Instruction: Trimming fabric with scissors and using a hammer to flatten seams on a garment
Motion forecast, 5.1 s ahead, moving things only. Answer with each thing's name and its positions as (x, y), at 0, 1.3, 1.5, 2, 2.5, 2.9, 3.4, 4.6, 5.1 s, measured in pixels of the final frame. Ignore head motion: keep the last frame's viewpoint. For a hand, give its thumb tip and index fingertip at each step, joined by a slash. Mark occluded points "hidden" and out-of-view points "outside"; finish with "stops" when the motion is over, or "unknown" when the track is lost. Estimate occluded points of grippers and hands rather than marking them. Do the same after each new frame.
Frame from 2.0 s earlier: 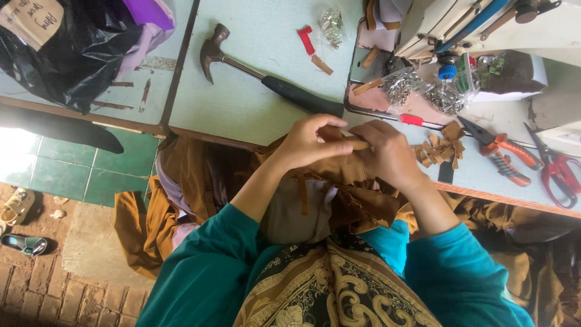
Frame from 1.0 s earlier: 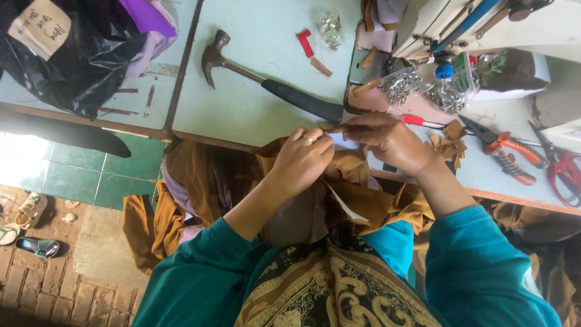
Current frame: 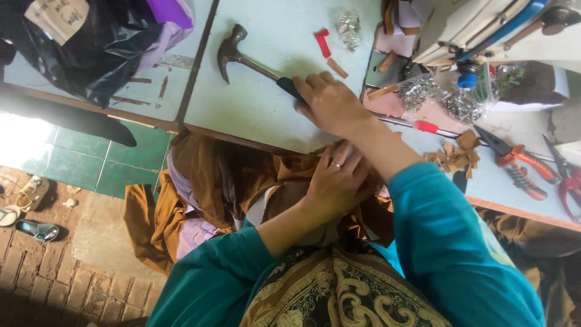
claw hammer with black grip: (280, 82) (438, 207) (429, 204) (432, 200) (436, 193) (436, 192) (433, 203) (293, 77) (299, 83)
brown garment with lilac lining: (309, 186) (333, 201) (333, 202) (333, 201) (334, 199) (334, 200) (335, 200) (324, 195) (334, 192)
left hand: (380, 184)/(370, 156) (364, 208)/(380, 160) (362, 207)/(380, 159) (362, 208)/(381, 159) (362, 208)/(380, 161) (362, 208)/(380, 161) (361, 208)/(380, 160) (358, 202)/(376, 165) (368, 188)/(377, 160)
right hand: (300, 107)/(296, 81) (437, 226)/(443, 193) (424, 216)/(428, 186) (428, 216)/(433, 183) (436, 213)/(438, 175) (435, 214)/(438, 176) (429, 220)/(431, 184) (306, 93)/(294, 75) (355, 109)/(348, 88)

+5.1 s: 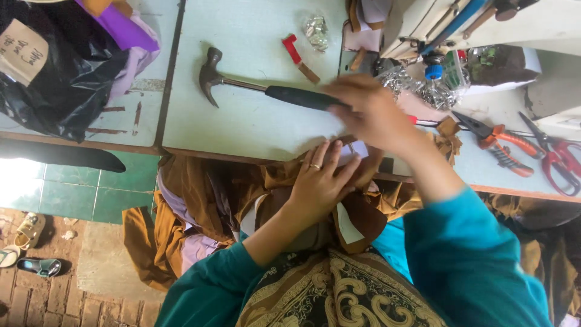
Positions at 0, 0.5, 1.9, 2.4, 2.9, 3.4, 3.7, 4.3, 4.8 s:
brown garment with lilac lining: (322, 195) (341, 187) (320, 163) (329, 172) (335, 177) (339, 168) (330, 162) (329, 169) (332, 176)
left hand: (356, 187)/(360, 159) (333, 151)/(338, 133) (295, 88)/(293, 53) (345, 173)/(347, 175) (317, 125)/(307, 128) (337, 154)/(339, 138) (372, 240)/(385, 213) (274, 196)/(255, 206) (324, 152)/(338, 124)
right hand: (329, 112)/(319, 92) (380, 167)/(373, 125) (365, 193)/(348, 192) (390, 164)/(386, 152) (376, 144)/(374, 141) (398, 173)/(367, 153) (384, 154)/(377, 147) (381, 147)/(372, 148) (365, 147)/(361, 151)

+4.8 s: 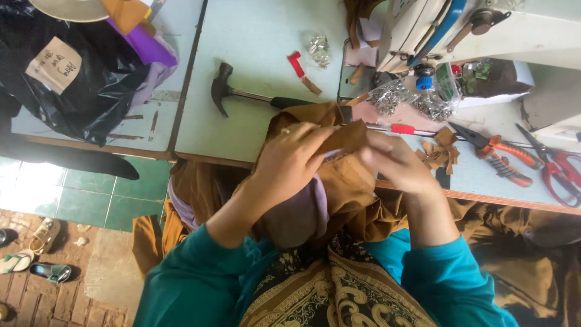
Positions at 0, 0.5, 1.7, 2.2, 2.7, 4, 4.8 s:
brown garment with lilac lining: (327, 177) (322, 167) (329, 173) (321, 170) (324, 174) (313, 193) (318, 193)
left hand: (319, 154)/(331, 128) (344, 159)/(359, 143) (365, 163)/(351, 168) (343, 156)/(345, 153) (347, 148)/(335, 151) (352, 183)/(345, 172) (354, 184)/(355, 157)
right hand: (358, 149)/(354, 154) (356, 143)/(366, 134) (376, 144)/(375, 142) (365, 150)/(361, 161) (373, 155)/(369, 154) (348, 168)/(359, 171) (354, 170)/(364, 156)

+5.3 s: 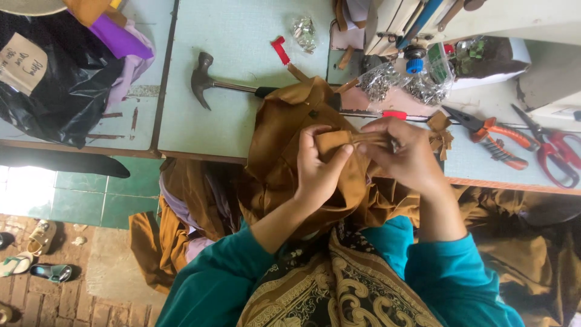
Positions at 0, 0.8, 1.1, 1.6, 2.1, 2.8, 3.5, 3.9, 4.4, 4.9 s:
brown garment with lilac lining: (304, 163) (296, 162) (298, 161) (312, 163) (317, 162) (311, 165) (306, 166) (308, 165) (298, 161) (299, 159)
left hand: (352, 150)/(333, 130) (351, 161)/(348, 152) (347, 156)/(346, 151) (345, 153)/(330, 127) (334, 145)/(314, 133) (337, 145)/(341, 140) (337, 148)/(341, 141) (340, 148)/(342, 141) (345, 151)/(344, 141) (344, 155)/(346, 145)
right hand: (360, 148)/(361, 131) (348, 154)/(354, 151) (346, 148)/(348, 142) (395, 128)/(389, 125) (466, 68)/(467, 72) (451, 74)/(438, 81) (439, 78)/(434, 77) (439, 68)/(432, 67) (371, 162)/(369, 159) (356, 170)/(355, 168)

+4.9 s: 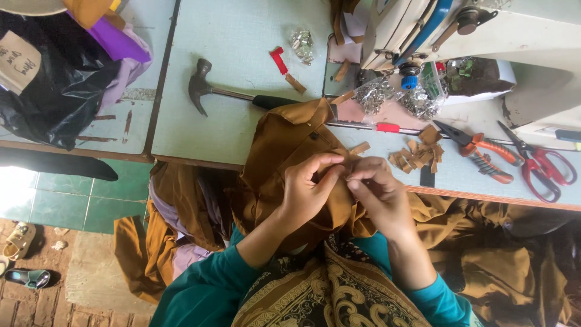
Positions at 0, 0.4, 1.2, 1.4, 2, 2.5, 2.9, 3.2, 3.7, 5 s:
left hand: (340, 166)/(343, 156) (337, 173)/(349, 155) (331, 170)/(324, 144) (336, 171)/(330, 141) (343, 166)/(342, 160) (347, 168)/(349, 167) (352, 167)/(352, 164) (351, 168)/(349, 163) (351, 173)/(343, 155) (351, 178)/(352, 167)
right hand: (352, 181)/(351, 179) (348, 184)/(347, 181) (343, 181)/(347, 180) (348, 169)/(350, 170) (350, 169)/(352, 169) (352, 180)/(352, 180) (356, 184)/(358, 182) (359, 181)/(360, 180) (353, 184)/(355, 183) (357, 179)/(358, 180)

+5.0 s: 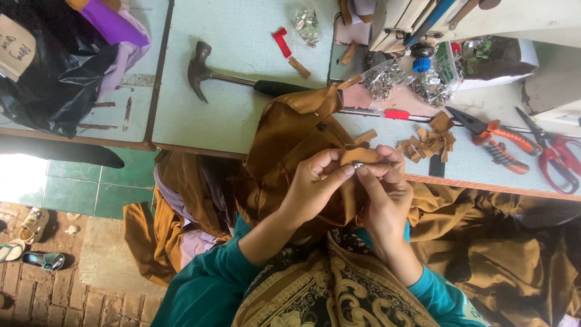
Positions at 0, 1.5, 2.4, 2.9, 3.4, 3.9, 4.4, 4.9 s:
brown garment with lilac lining: (298, 162) (305, 162) (319, 165) (316, 166) (313, 165) stops
small metal hook fastener: (358, 165) (368, 177) (394, 179) (391, 178) (387, 178) (382, 177) stops
left hand: (354, 169)/(356, 157) (362, 175)/(356, 135) (393, 162)/(413, 150) (388, 171)/(382, 174) (391, 165)/(381, 157) (377, 173)/(375, 159) (375, 166)/(380, 164) (381, 184)/(388, 159)
right hand: (361, 170)/(362, 171) (370, 176)/(375, 176) (400, 177)/(405, 177) (396, 177)/(401, 180) (387, 162)/(392, 167) (398, 175)/(396, 173) (384, 179)/(394, 162) (387, 182)/(394, 176)

